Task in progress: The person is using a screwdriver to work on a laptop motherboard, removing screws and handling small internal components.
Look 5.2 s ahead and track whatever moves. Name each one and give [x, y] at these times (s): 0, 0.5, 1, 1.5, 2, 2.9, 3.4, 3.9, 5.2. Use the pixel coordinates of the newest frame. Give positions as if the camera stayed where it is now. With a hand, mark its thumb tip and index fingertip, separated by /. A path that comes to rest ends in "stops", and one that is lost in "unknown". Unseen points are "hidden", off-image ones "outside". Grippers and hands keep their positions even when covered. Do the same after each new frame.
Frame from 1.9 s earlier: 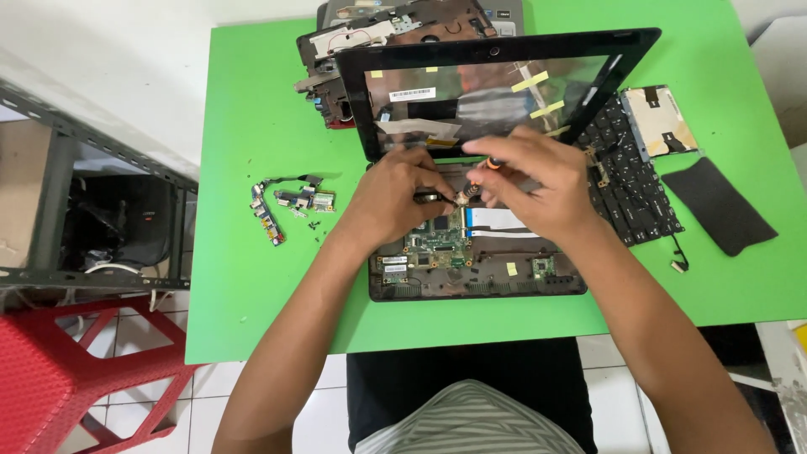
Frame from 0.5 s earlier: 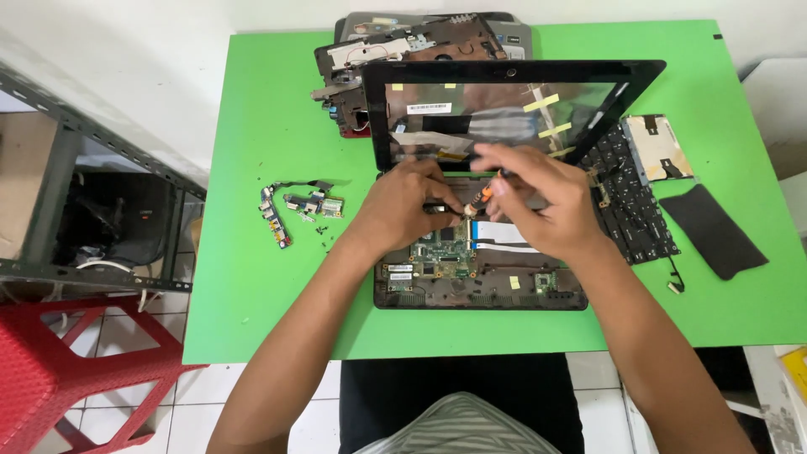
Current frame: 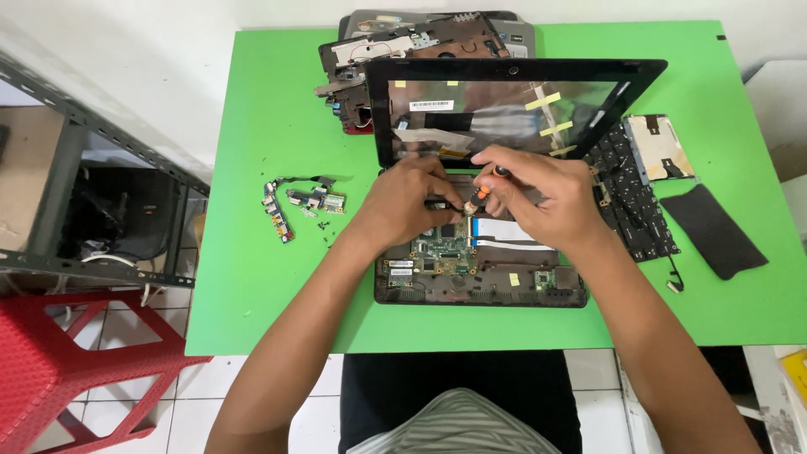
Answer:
orange and black screwdriver: [484, 192] [559, 155] [551, 160] [548, 159] [528, 168] [534, 167] [557, 153] [534, 172] [531, 175]
tiny black screw: hidden hidden hidden hidden hidden hidden [482, 180] [458, 189] [443, 178]
left hand: [453, 217]/[459, 208] [457, 220]/[448, 227] [464, 228]/[458, 220] [444, 195]/[452, 183] [343, 251]/[341, 246] [357, 255]/[352, 258] [478, 182]/[473, 174] [451, 201]/[449, 168] [435, 186]/[435, 151]
right hand: [490, 177]/[482, 159] [583, 133]/[576, 116] [573, 139]/[563, 121] [574, 139]/[561, 122] [543, 148]/[541, 127] [552, 144]/[545, 127] [600, 131]/[593, 117] [576, 155]/[571, 142] [586, 176]/[589, 164]

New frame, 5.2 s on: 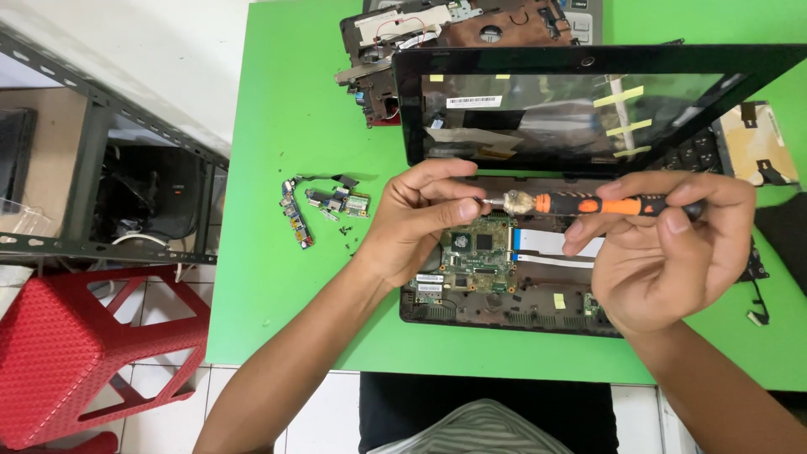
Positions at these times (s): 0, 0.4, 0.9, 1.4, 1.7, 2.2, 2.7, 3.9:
orange and black screwdriver: [593, 204] [594, 206] [590, 212] [589, 218] [592, 217] [591, 222] [594, 216] [605, 206]
left hand: [472, 210]/[473, 167] [475, 213]/[475, 176] [472, 211]/[476, 178] [472, 213]/[478, 183] [470, 206]/[479, 181] [481, 203]/[480, 175] [485, 208]/[481, 187] [481, 205]/[483, 188]
right hand: [670, 214]/[674, 196] [666, 214]/[670, 201] [662, 225]/[668, 214] [662, 237]/[672, 228] [666, 231]/[673, 223] [663, 240]/[673, 228] [665, 234]/[676, 225] [678, 216]/[685, 208]

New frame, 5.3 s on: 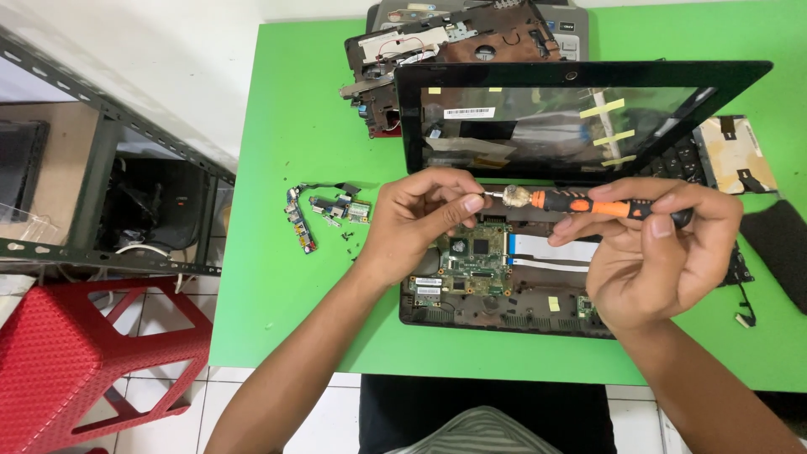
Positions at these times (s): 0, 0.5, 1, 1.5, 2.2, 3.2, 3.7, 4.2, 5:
orange and black screwdriver: [590, 204] [587, 207] [593, 202] [548, 266] [531, 273] [526, 284] [513, 292] [507, 297] [510, 298]
tiny black screw: [484, 193] [483, 196] [496, 228] hidden hidden hidden hidden hidden hidden
left hand: [476, 206]/[480, 193] [477, 206]/[481, 194] [499, 239]/[505, 224] [494, 280]/[502, 265] [495, 282]/[501, 258] [492, 285]/[502, 260] [492, 286]/[498, 259] stops
right hand: [656, 214]/[663, 207] [652, 212]/[659, 204] [654, 182]/[647, 171] [565, 252]/[555, 228] [543, 266]/[531, 245] [528, 280]/[518, 256] [502, 291]/[490, 261] [514, 288]/[486, 258] [507, 298]/[492, 260]

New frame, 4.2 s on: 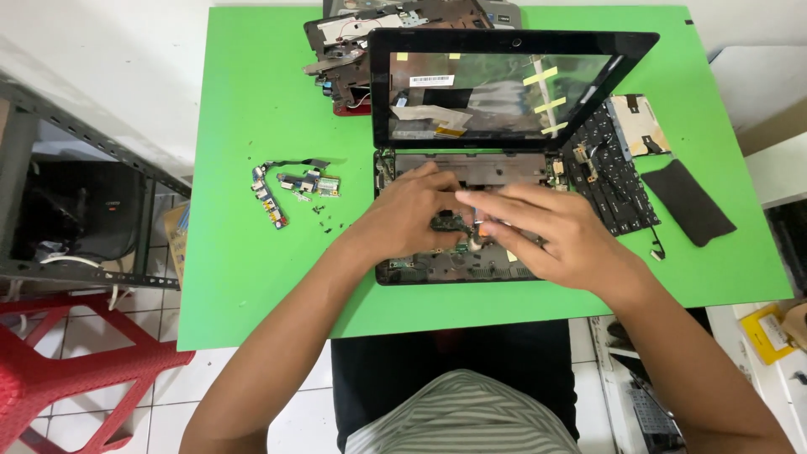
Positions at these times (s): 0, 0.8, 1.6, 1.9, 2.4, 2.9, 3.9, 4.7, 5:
orange and black screwdriver: [482, 230] [484, 230] [488, 231] [486, 238] [520, 211] [548, 174] [556, 180] [547, 183] [556, 200]
left hand: [460, 239]/[465, 215] [462, 241]/[461, 219] [461, 240]/[461, 218] [461, 237]/[460, 217] [448, 208]/[450, 208] [304, 229]/[308, 221] [334, 259]/[333, 250] [461, 208]/[463, 202] [472, 197]/[473, 196]
right hand: [487, 222]/[462, 197] [481, 231]/[467, 198] [498, 226]/[473, 199] [489, 242]/[468, 217] [539, 205]/[536, 175] [587, 151]/[575, 145] [596, 157]/[582, 152] [599, 168]/[583, 160] [613, 196]/[600, 182]

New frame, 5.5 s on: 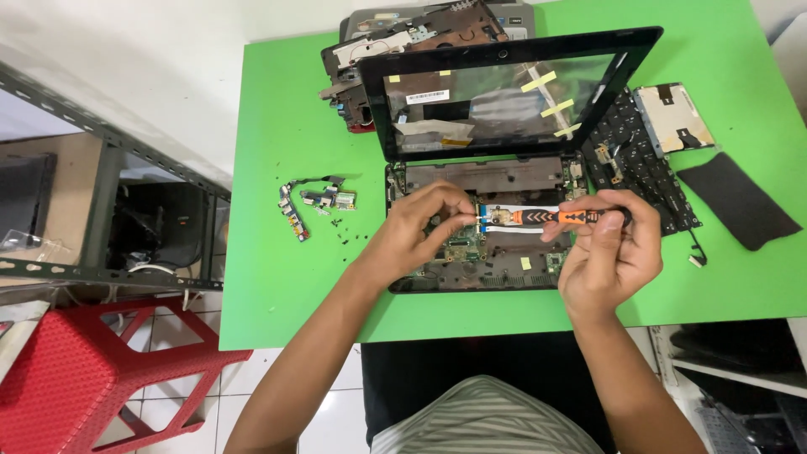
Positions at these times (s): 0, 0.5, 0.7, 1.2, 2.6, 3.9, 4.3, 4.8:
orange and black screwdriver: [555, 217] [553, 216] [553, 214] [552, 213] [538, 215] [465, 247] [462, 248] [457, 250]
left hand: [470, 218]/[473, 210] [469, 215]/[473, 210] [468, 216]/[472, 213] [467, 214]/[470, 212] [465, 224]/[467, 218] [451, 250]/[442, 220] stops
right hand: [621, 218]/[608, 196] [619, 215]/[603, 194] [616, 216]/[603, 194] [616, 213]/[604, 193] [586, 204]/[576, 188] [486, 234]/[473, 216] [483, 234]/[471, 217] [470, 235]/[463, 218]

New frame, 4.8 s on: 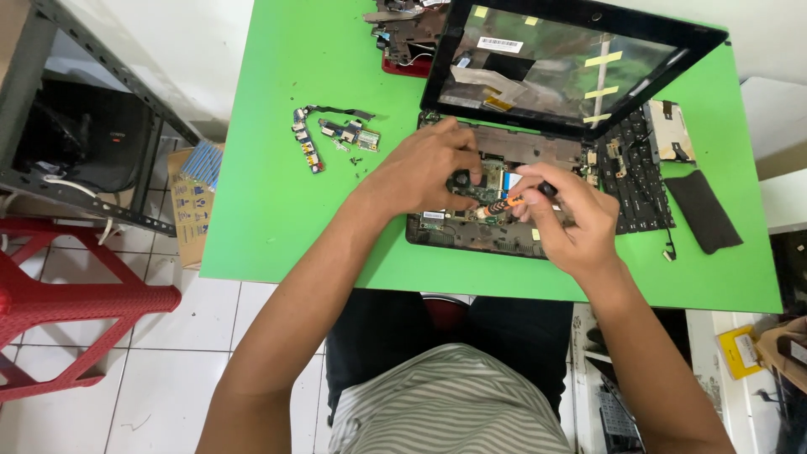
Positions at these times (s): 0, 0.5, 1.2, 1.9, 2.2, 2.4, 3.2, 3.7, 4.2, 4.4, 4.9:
orange and black screwdriver: [511, 202] [494, 192] [494, 193] [493, 193] [493, 185] [497, 181] [497, 184] [490, 187] [500, 186] [508, 181] [542, 156]
left hand: [474, 208]/[471, 182] [470, 209]/[471, 178] [469, 208]/[471, 176] [473, 208]/[474, 182] [477, 199]/[470, 180] [481, 197]/[479, 174] [480, 200]/[477, 176] [480, 197]/[474, 174] [482, 187]/[480, 171] [470, 152]/[470, 142] [373, 208]/[366, 198]
right hand: [529, 189]/[524, 171] [492, 187]/[476, 139] [492, 188]/[480, 146] [486, 186]/[475, 149] [497, 180]/[484, 156] [504, 183]/[488, 168] [497, 190]/[497, 164] [490, 190]/[481, 170] [486, 189]/[493, 164] [505, 180]/[514, 153] [553, 139]/[559, 111]

